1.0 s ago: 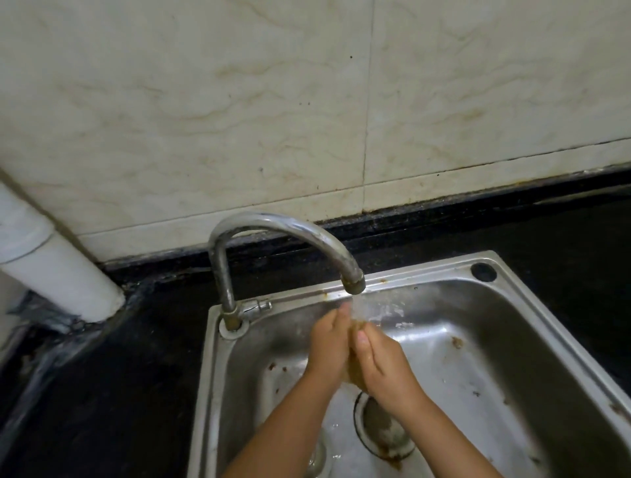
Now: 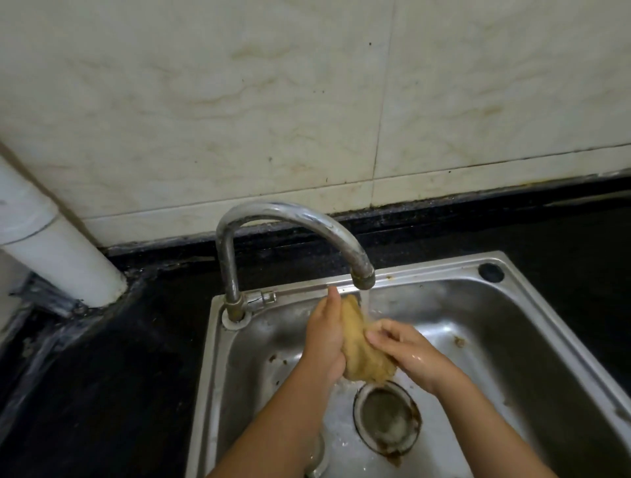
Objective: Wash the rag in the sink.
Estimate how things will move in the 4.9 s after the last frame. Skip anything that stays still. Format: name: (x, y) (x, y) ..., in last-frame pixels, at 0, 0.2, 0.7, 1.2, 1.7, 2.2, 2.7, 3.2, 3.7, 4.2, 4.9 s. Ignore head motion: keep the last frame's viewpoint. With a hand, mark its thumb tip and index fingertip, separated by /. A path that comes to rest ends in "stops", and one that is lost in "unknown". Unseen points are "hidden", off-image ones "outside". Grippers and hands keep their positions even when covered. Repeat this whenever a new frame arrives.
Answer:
yellow rag: (362, 345) (367, 339) (361, 328) (371, 350) (347, 326) (350, 345) (357, 346) (418, 379) (513, 430) (572, 382) (596, 359)
left hand: (337, 284)/(354, 298) (345, 285)/(362, 300) (347, 298)/(356, 307) (355, 304)/(369, 314) (318, 301)/(321, 299) (274, 294)/(271, 280) (280, 284)/(263, 260) (443, 435)/(391, 346) (501, 430)/(492, 403) (567, 393)/(521, 339) (613, 374)/(598, 381)
right hand: (352, 330)/(358, 338) (380, 326)/(385, 329) (365, 316)/(357, 313) (374, 302)/(371, 314) (352, 310)/(354, 316) (354, 312)/(360, 310) (360, 318)/(364, 309) (435, 366)/(423, 341) (546, 418)/(528, 406) (588, 369)/(566, 352) (598, 348)/(602, 331)

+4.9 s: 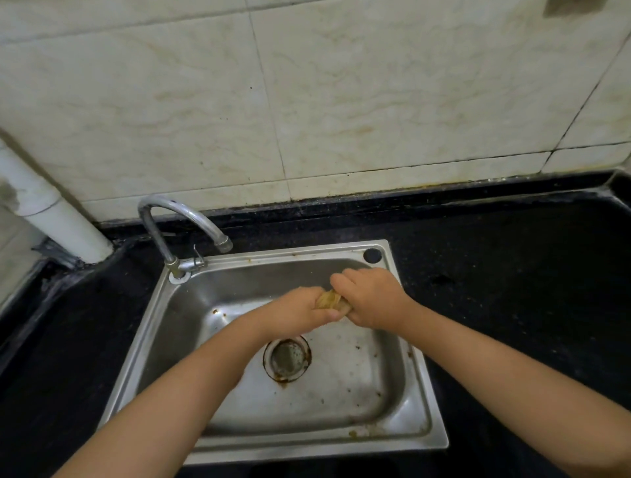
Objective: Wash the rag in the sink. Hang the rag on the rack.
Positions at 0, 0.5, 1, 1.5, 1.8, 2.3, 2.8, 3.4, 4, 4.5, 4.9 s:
yellow rag: (333, 302) (343, 312) (357, 316) (344, 332) (344, 349) (346, 339) (336, 336) (336, 337) (286, 272) (248, 284) (256, 275)
left hand: (341, 311)/(331, 314) (342, 315)/(330, 301) (360, 318)/(358, 330) (346, 340)/(333, 317) (347, 354)/(329, 335) (344, 347)/(332, 347) (349, 363)/(337, 347) (337, 343)/(326, 321) (266, 277)/(264, 262) (234, 255)/(235, 256) (228, 261)/(227, 270)
right hand: (339, 296)/(340, 285) (350, 329)/(347, 318) (355, 295)/(352, 283) (360, 336)/(365, 343) (372, 368)/(357, 373) (349, 349)/(339, 327) (350, 346)/(351, 330) (351, 347)/(354, 356) (299, 278)/(306, 263) (251, 298)/(256, 289) (257, 242)/(258, 247)

